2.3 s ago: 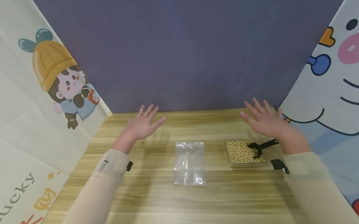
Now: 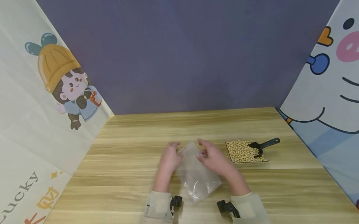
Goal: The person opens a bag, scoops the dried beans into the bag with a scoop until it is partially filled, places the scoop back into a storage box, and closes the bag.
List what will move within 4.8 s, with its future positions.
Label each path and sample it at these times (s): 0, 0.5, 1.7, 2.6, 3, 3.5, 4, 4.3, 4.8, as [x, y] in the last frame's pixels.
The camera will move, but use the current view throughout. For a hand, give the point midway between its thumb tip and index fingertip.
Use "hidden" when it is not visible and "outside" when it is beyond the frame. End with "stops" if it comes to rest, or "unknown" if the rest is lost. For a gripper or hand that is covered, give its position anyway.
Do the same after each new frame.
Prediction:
clear plastic zip bag: [196, 171] [189, 163] [192, 137] [197, 149] [195, 146] [197, 153] [196, 154] [194, 152] [192, 150]
left hand: [183, 150] [176, 145] [197, 141] [194, 142] [185, 143] [199, 145] [202, 146] [200, 144] [197, 142]
right hand: [200, 149] [198, 150] [196, 141] [201, 142] [212, 143] [207, 148] [205, 149] [210, 146] [263, 138]

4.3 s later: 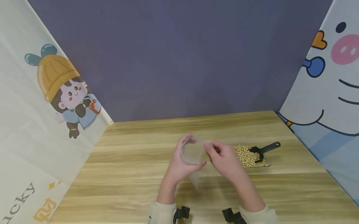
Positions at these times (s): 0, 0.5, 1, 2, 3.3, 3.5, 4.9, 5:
clear plastic zip bag: [194, 157] [192, 156] [195, 150] [191, 151] [194, 151] [196, 151] stops
black plastic scoop: [261, 151] [261, 151] [260, 149] [265, 148] [253, 151] [256, 149] [263, 138] [266, 142]
left hand: [200, 149] [197, 147] [200, 140] [196, 141] [200, 141] [204, 142] [206, 139] [206, 139]
right hand: [210, 151] [262, 142] [269, 151] [280, 149] [265, 154] [270, 152] [276, 134] [280, 138]

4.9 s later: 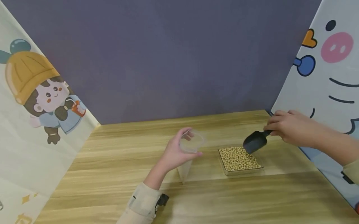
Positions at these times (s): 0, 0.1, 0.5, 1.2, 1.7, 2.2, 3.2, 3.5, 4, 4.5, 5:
clear plastic zip bag: [188, 153] [188, 152] [186, 149] [179, 148] [176, 146] [175, 144] [177, 146] [177, 145] [179, 148] [184, 150] [186, 151]
black plastic scoop: [258, 140] [261, 144] [254, 148] [245, 154] [242, 155] [242, 154] [242, 154] [244, 153] [242, 154] stops
left hand: [199, 141] [198, 141] [194, 139] [186, 137] [183, 134] [183, 134] [185, 134] [185, 134] [187, 136] [192, 140] [194, 141]
right hand: [270, 134] [274, 139] [268, 145] [257, 155] [252, 156] stops

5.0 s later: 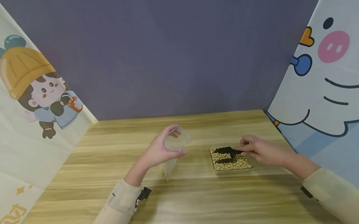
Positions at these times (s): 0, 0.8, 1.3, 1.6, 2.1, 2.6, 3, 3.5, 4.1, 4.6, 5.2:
clear plastic zip bag: [174, 150] [178, 152] [186, 156] [187, 157] [183, 155] [180, 154] [179, 155] [180, 155] [181, 155] [184, 157] [190, 165]
black plastic scoop: [231, 153] [236, 146] [216, 132] [209, 135] [231, 133] [249, 142] [242, 145] [234, 150] [235, 150] [240, 140] [212, 142]
left hand: [184, 140] [188, 142] [199, 146] [201, 146] [194, 145] [190, 144] [190, 144] [191, 145] [192, 145] [196, 146] [207, 151]
right hand: [243, 154] [249, 147] [232, 131] [224, 131] [245, 127] [261, 139] [255, 145] [244, 150] [246, 151] [253, 140] [227, 137]

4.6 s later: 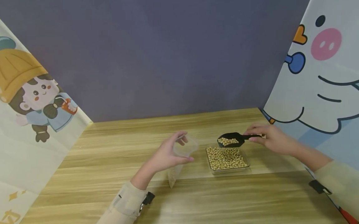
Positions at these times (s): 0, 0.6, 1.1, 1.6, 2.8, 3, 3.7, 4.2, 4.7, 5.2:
clear plastic zip bag: [180, 157] [186, 166] [186, 166] [184, 162] [183, 163] [183, 163] [184, 163] [186, 163] stops
black plastic scoop: [236, 139] [207, 142] [208, 145] [250, 145] [234, 158] [233, 158] [241, 151] [237, 137] [214, 139] [206, 142]
left hand: [192, 146] [203, 151] [203, 151] [196, 151] [196, 153] [196, 153] [196, 153] [199, 152] stops
right hand: [249, 138] [222, 137] [224, 138] [261, 138] [243, 158] [242, 158] [255, 151] [251, 136] [229, 135] [220, 135]

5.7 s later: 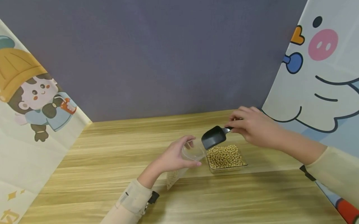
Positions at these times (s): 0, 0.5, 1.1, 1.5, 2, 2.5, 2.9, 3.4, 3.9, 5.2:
clear plastic zip bag: [186, 162] [185, 162] [184, 162] [184, 162] [184, 162] [184, 162] [184, 162] [186, 163] [185, 165] [175, 166]
black plastic scoop: [217, 136] [245, 141] [242, 146] [234, 151] [227, 153] [228, 153] [231, 153] [222, 138] [205, 143] [238, 145]
right hand: [231, 130] [259, 132] [254, 141] [247, 151] [237, 153] [238, 154] [241, 152] [236, 136] [222, 137] [248, 142]

